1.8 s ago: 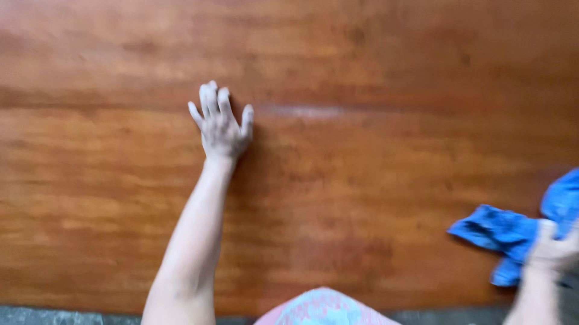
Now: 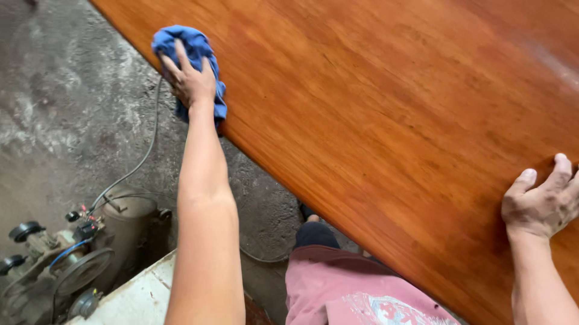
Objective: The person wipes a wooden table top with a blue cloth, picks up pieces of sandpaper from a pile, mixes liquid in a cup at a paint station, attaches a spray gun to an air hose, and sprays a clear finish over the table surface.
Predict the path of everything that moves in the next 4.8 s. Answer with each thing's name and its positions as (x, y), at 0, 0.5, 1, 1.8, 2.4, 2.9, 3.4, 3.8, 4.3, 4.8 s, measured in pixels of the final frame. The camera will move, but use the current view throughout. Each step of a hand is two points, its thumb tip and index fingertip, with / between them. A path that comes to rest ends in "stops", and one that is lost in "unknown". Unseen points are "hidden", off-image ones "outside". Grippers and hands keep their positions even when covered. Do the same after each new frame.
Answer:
blue cloth: (188, 68) (379, 192) (205, 75) (212, 79) (209, 54) (332, 176) (442, 272) (534, 271) outside outside
left hand: (211, 51)/(176, 26) (397, 219)/(429, 221) (232, 37)/(203, 17) (243, 41)/(213, 21) (240, 30)/(208, 4) (363, 195)/(377, 171) (465, 300)/(511, 301) (576, 276)/outside outside outside

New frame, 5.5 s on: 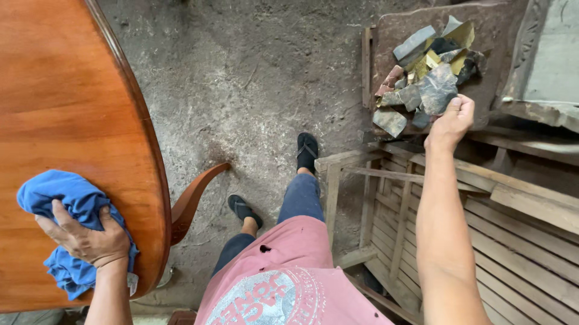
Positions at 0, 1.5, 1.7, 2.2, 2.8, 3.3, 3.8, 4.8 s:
blue cloth: (74, 226) (102, 287) outside outside outside outside outside outside
folded grey and cream sandpaper piece: hidden (400, 133) (284, 144) (98, 284) outside outside outside outside
worn dark grey and yellow sandpaper piece: (438, 88) (411, 82) hidden hidden hidden hidden hidden hidden
left hand: (106, 208)/(56, 204) (129, 287)/(91, 291) outside outside outside outside outside outside
right hand: (463, 88)/(455, 88) (392, 135)/(390, 132) (280, 158)/(282, 150) (100, 285)/(78, 276) outside outside outside outside

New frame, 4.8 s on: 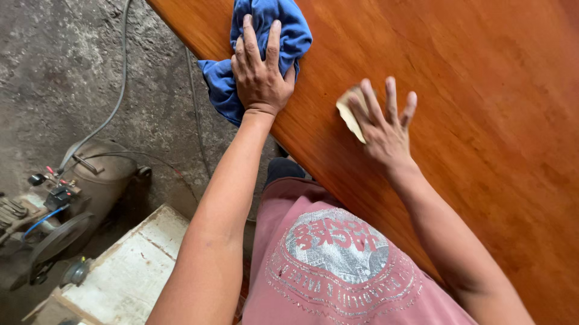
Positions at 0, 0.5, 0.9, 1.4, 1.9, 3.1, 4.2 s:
blue cloth: (258, 54) (258, 52) (257, 55) (259, 56) (259, 57) (200, 6) outside
folded grey and cream sandpaper piece: (355, 113) (378, 144) (378, 150) (362, 136) (416, 152) (487, 57) outside
left hand: (292, 59)/(276, 21) (291, 61)/(276, 24) (293, 60)/(277, 24) (292, 60)/(276, 24) (293, 59)/(278, 24) outside outside
right hand: (375, 135)/(359, 107) (380, 147)/(365, 121) (375, 154)/(363, 121) (376, 146)/(362, 116) (410, 155)/(434, 133) (477, 68)/(488, 56) outside

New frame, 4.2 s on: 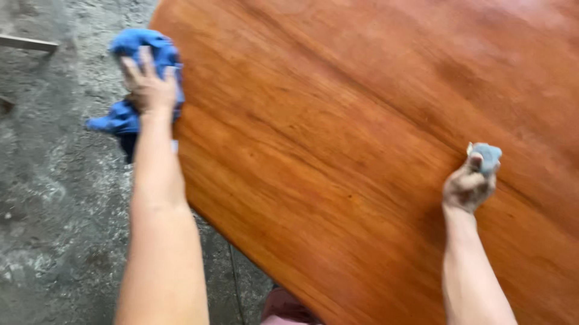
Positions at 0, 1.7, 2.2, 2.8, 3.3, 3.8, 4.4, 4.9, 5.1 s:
blue cloth: (140, 86) (414, 76) (234, 151) outside (477, 263) outside outside outside outside
folded grey and cream sandpaper piece: (484, 157) (470, 188) outside outside outside outside outside outside outside
left hand: (184, 60)/(151, 31) (468, 138)/(501, 130) (269, 149)/(264, 127) outside (504, 242)/(511, 224) outside outside outside outside
right hand: (469, 158)/(470, 157) (488, 176)/(479, 176) outside outside outside outside outside outside outside

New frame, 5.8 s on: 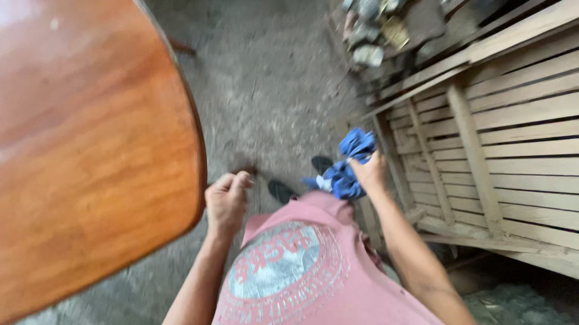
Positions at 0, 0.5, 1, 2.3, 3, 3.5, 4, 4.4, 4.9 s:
blue cloth: (348, 164) (352, 121) (358, 113) stops
metal spray gun with cup: hidden hidden hidden hidden outside outside outside (340, 316) outside
left hand: (249, 180)/(254, 191) (242, 251)/(234, 242) (250, 294)/(258, 301) (264, 273)/(267, 277) (339, 318)/(341, 314) outside outside (332, 300)/(334, 301) (318, 318)/(320, 308)
right hand: (344, 160)/(370, 142) (340, 144)/(350, 114) (294, 173)/(300, 167) (265, 313)/(266, 314) (287, 306)/(285, 305) (285, 319)/(284, 321) (308, 312)/(310, 316) (311, 309)/(323, 324) (315, 313)/(321, 321)

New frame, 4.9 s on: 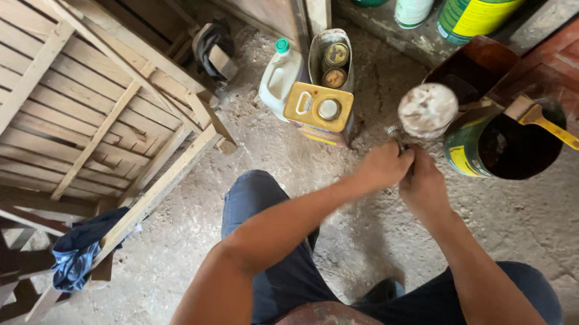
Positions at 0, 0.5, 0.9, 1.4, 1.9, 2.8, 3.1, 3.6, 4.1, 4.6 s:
metal spray gun with cup: (423, 125) (411, 123) (416, 126) (412, 134) (433, 143) (446, 138) (432, 145) (413, 156) (415, 170) (504, 150)
rectangular Davies can with gold top: (319, 112) (323, 121) (227, 97) (239, 51) (247, 18) (254, 49) stops
cut-open white plastic container holding small tins: (331, 61) (331, 61) (331, 61) (331, 61) (331, 61) (331, 61) (332, 66) (355, 56) (349, 15) (351, 21)
left hand: (409, 155)/(397, 157) (311, 135)/(320, 89) (215, 94)/(214, 60) unknown
right hand: (403, 166)/(408, 147) (398, 166)/(403, 148) (403, 169)/(410, 150) (406, 179)/(414, 161) (427, 193)/(433, 172) (427, 189)/(434, 172) (415, 199)/(422, 180) (414, 209)/(417, 190) (416, 222)/(420, 204) (459, 201)/(472, 186)

